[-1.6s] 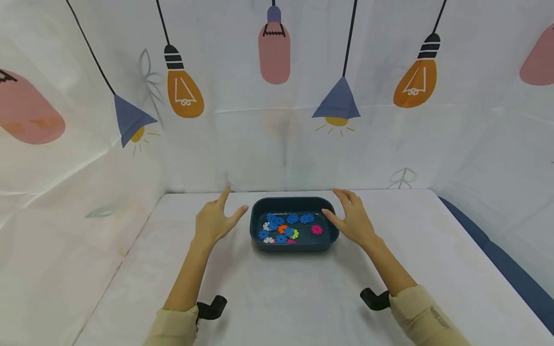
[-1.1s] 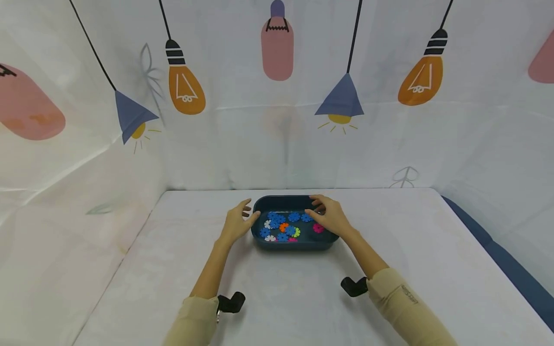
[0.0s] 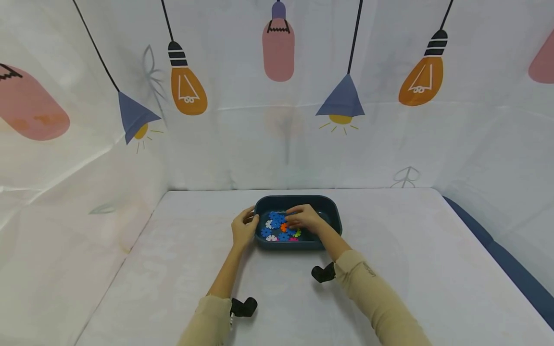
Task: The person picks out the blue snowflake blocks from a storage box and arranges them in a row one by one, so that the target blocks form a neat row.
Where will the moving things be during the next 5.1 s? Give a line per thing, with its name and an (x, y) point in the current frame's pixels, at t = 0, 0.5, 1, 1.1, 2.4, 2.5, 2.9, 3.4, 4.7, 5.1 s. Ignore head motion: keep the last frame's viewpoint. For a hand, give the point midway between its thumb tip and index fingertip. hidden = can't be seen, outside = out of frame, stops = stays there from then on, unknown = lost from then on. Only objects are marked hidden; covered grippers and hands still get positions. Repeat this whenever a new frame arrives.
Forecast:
blue snowflake block: (276, 224) (276, 224) (275, 224) (276, 224) hidden hidden hidden (280, 226) (276, 267) (273, 268)
right hand: (286, 218) (277, 223) (279, 223) (279, 223) (258, 235) (259, 236) (268, 229) (284, 223) (281, 265) (278, 267)

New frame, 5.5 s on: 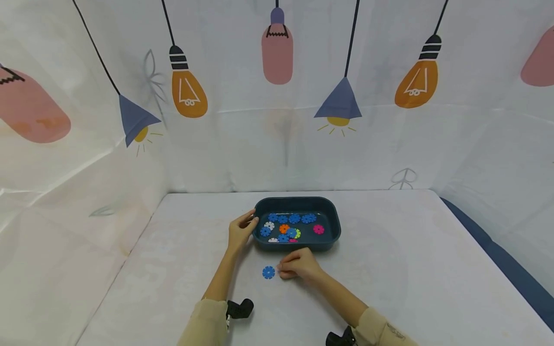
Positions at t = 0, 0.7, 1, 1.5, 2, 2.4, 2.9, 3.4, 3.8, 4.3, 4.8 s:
right hand: (279, 268) (285, 223) (282, 225) (274, 226) (263, 228) (258, 230) (260, 234) (268, 233) (271, 233) (258, 235) (263, 239)

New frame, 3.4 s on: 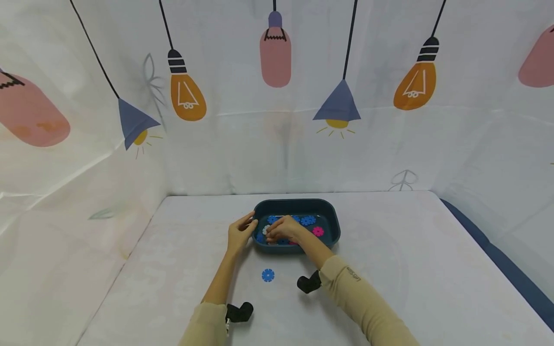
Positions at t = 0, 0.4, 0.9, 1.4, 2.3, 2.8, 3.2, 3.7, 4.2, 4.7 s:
blue snowflake block: (261, 237) (261, 237) hidden hidden hidden (272, 228) (278, 223) (289, 243) (287, 266) (284, 272)
right hand: (267, 235) (270, 235) (257, 237) (262, 241) (266, 237) (272, 225) (282, 224) (295, 244) (293, 266) (289, 272)

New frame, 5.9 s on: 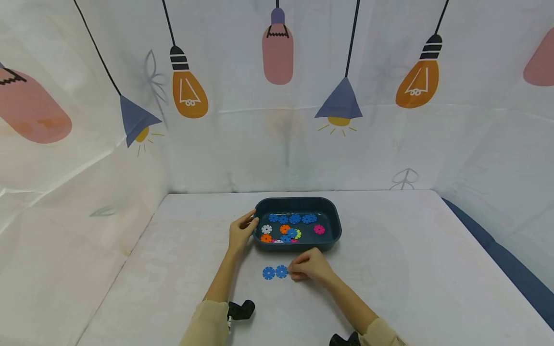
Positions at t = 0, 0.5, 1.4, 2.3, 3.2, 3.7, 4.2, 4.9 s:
blue snowflake block: (274, 218) (274, 218) (274, 218) (262, 217) (267, 213) (279, 215) (297, 232) (302, 266)
right hand: (290, 271) (298, 232) (286, 215) (265, 217) (270, 214) (285, 214) (303, 232) (308, 266)

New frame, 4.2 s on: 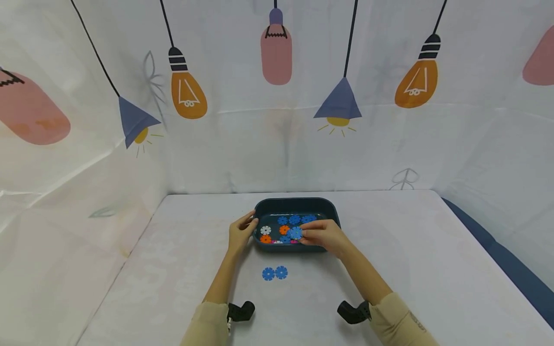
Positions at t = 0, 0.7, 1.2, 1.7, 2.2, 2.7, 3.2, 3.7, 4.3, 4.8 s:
blue snowflake block: (296, 233) (301, 266) (297, 270) (294, 271) stops
blue snowflake block: (282, 220) (282, 220) (282, 220) (282, 220) (282, 220) (282, 220) (282, 220) (282, 220) (267, 222) (261, 225)
right hand: (303, 233) (307, 267) (303, 270) (299, 272) (299, 273) (301, 236) (292, 214) (286, 215) (270, 219) (261, 221)

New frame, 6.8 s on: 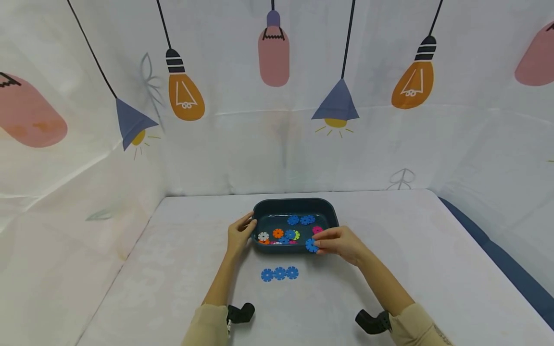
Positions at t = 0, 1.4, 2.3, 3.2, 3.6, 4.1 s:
blue snowflake block: (312, 246) (307, 273) stops
right hand: (316, 244) (312, 271) (311, 271) (308, 227) (298, 215) (294, 217)

